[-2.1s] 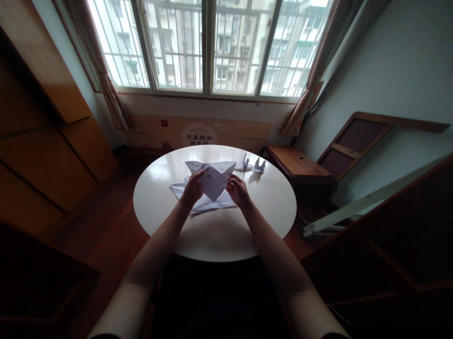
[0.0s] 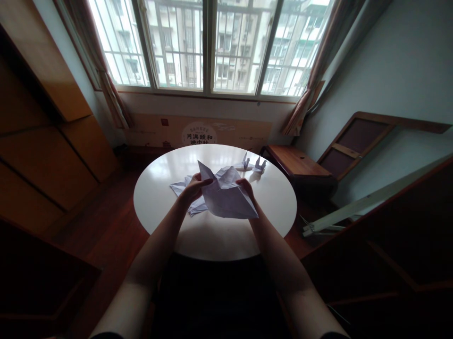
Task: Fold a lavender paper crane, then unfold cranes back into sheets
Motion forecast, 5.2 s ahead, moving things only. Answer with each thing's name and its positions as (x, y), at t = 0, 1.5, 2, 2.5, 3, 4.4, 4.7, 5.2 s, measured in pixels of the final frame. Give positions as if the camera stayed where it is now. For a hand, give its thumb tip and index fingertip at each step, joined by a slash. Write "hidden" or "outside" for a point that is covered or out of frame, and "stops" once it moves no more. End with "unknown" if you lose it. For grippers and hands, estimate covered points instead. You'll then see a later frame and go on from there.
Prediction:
creased lavender paper sheet: (224, 194) (224, 190) (223, 189) (224, 186) (217, 185) (210, 190) (213, 194) (213, 194)
lavender paper crane: (259, 167) (259, 167) (259, 167) (259, 167) (259, 167) (259, 167) (259, 166) (220, 167)
left hand: (212, 181)/(210, 179) (210, 176)/(206, 172) (207, 172)/(204, 171) (206, 172)/(202, 168) (205, 177)/(193, 165) (206, 184)/(205, 181) (209, 184)/(209, 181) (217, 178)/(219, 176)

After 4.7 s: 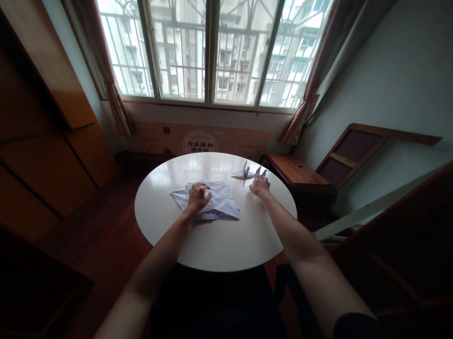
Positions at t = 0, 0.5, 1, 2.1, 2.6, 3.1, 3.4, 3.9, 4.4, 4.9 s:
lavender paper crane: (260, 175) (225, 179) (220, 184) (227, 184) (226, 184) (222, 186) (212, 189) (223, 196) (211, 189) (204, 188)
left hand: (211, 192)/(211, 189) (219, 186)/(221, 185) (217, 186)/(211, 189) (223, 194)/(222, 192) (220, 190)/(220, 189) (218, 187)/(218, 189) (208, 180)/(206, 183) (222, 192)/(222, 194) (209, 180)/(210, 182) (197, 177)/(198, 179)
right hand: (251, 184)/(252, 176) (227, 177)/(221, 178) (228, 186)/(225, 187) (223, 188)/(225, 189) (225, 188)/(228, 184) (222, 190)/(223, 188) (217, 197)/(217, 197) (229, 184)/(228, 183) (227, 185)/(227, 187) (216, 194)/(217, 192)

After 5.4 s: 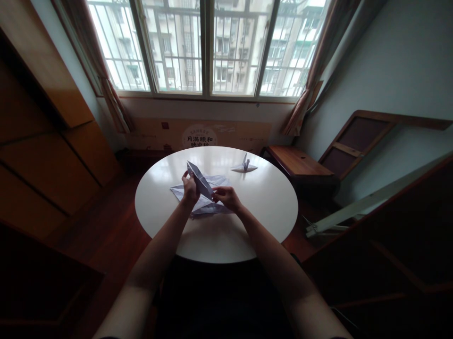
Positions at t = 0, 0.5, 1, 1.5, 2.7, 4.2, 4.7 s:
lavender paper crane: (201, 183) (206, 178) (204, 182) (220, 181) stops
left hand: (193, 170)/(189, 170) (205, 173)/(204, 170) (210, 179)/(208, 177) (218, 183)/(218, 180) (221, 191)/(215, 180) (218, 185)/(212, 183) (215, 182)/(214, 184)
right hand: (211, 195)/(210, 192) (211, 194)/(211, 185) (218, 184)/(219, 186) (223, 180)/(225, 179) stops

